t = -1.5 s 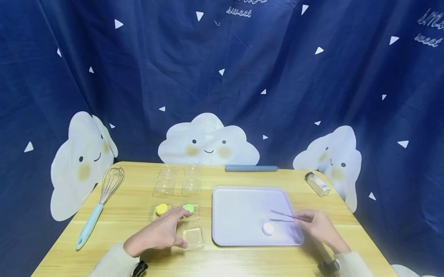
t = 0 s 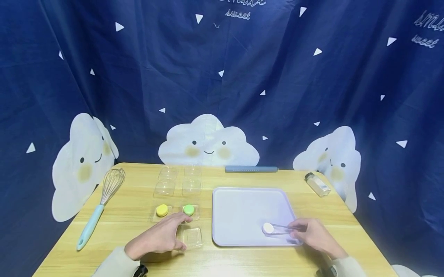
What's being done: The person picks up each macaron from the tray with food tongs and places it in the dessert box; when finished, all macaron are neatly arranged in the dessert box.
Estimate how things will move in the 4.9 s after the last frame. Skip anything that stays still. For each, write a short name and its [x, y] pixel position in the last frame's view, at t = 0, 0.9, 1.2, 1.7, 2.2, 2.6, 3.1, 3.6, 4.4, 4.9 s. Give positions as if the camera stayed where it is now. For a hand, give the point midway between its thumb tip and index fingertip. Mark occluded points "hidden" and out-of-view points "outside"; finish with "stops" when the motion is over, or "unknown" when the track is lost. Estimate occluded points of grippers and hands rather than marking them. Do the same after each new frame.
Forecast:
metal food tongs: [284, 230] [283, 221] [284, 208] [282, 184] [260, 176] [237, 180] [217, 205] [210, 224] [205, 234] [204, 233]
pale pink macaron: [268, 228] [267, 217] [270, 201] [267, 175] [244, 168] [220, 173] [197, 205] [193, 227] [190, 239] [189, 238]
right hand: [288, 233] [287, 225] [289, 211] [286, 189] [264, 179] [242, 183] [220, 208] [213, 226] [209, 236] [209, 235]

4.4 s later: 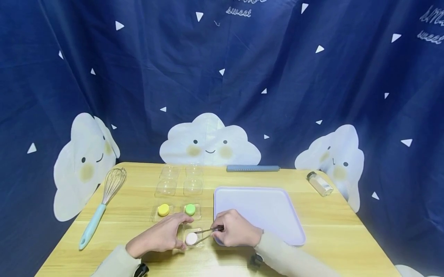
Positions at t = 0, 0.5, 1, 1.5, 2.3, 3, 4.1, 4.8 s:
metal food tongs: [206, 234] [205, 233] [206, 230] [210, 224] [243, 182] [279, 165] [311, 181] [305, 197]
right hand: [210, 236] [210, 235] [213, 231] [217, 225] [250, 186] [286, 169] [316, 185] [310, 197]

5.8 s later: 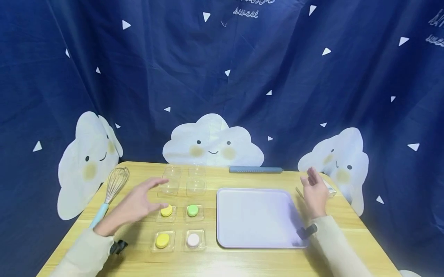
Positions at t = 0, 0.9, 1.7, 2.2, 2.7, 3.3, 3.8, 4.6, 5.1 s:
clear plastic dome lid: [172, 172] [172, 172] [173, 171] [173, 171] [174, 171] [174, 166] [181, 157] [186, 162] [178, 166]
left hand: [167, 193] [140, 127] [170, 162] [168, 167] [169, 172] [168, 167] [171, 154] [179, 158] [172, 167]
right hand: [308, 172] [231, 126] [176, 167] [179, 170] [177, 170] [177, 164] [189, 152] [186, 162] [180, 167]

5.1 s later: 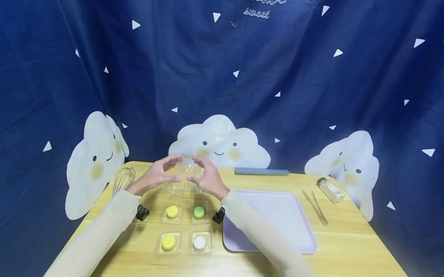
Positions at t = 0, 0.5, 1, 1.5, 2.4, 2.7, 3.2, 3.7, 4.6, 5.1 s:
clear plastic dome lid: [186, 167] [178, 189] [175, 205] [174, 208] stops
left hand: [179, 168] [173, 192] [168, 206] [169, 210] [167, 212] [167, 213] [167, 213] [165, 208] [187, 151] [195, 147]
right hand: [187, 168] [178, 192] [177, 206] [176, 210] [175, 212] [174, 213] [174, 215] [175, 209] [199, 148] [212, 146]

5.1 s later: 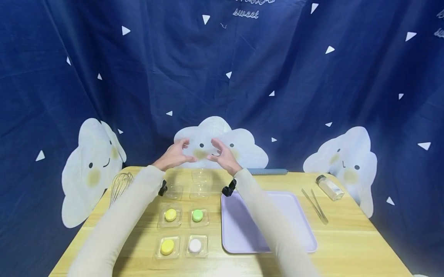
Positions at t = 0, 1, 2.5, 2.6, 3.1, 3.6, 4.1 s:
clear plastic dome lid: [200, 176] [201, 175] [202, 156] [199, 158] [193, 166] stops
left hand: [191, 150] [200, 175] [184, 150] [184, 151] [187, 164] stops
right hand: [207, 148] [206, 169] [210, 152] [205, 156] [199, 165] [196, 165] [203, 154]

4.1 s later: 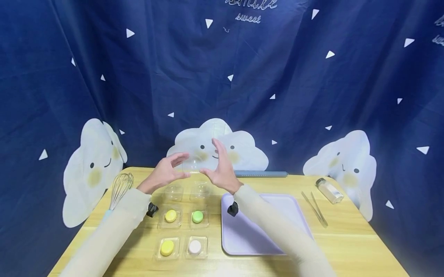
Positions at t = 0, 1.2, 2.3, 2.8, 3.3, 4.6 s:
clear plastic dome lid: [196, 164] [199, 201] [198, 214] stops
left hand: [188, 165] [196, 203] [194, 216] [192, 216] [192, 217] [172, 174]
right hand: [204, 155] [202, 202] [201, 216] [199, 216] [199, 216] [188, 170]

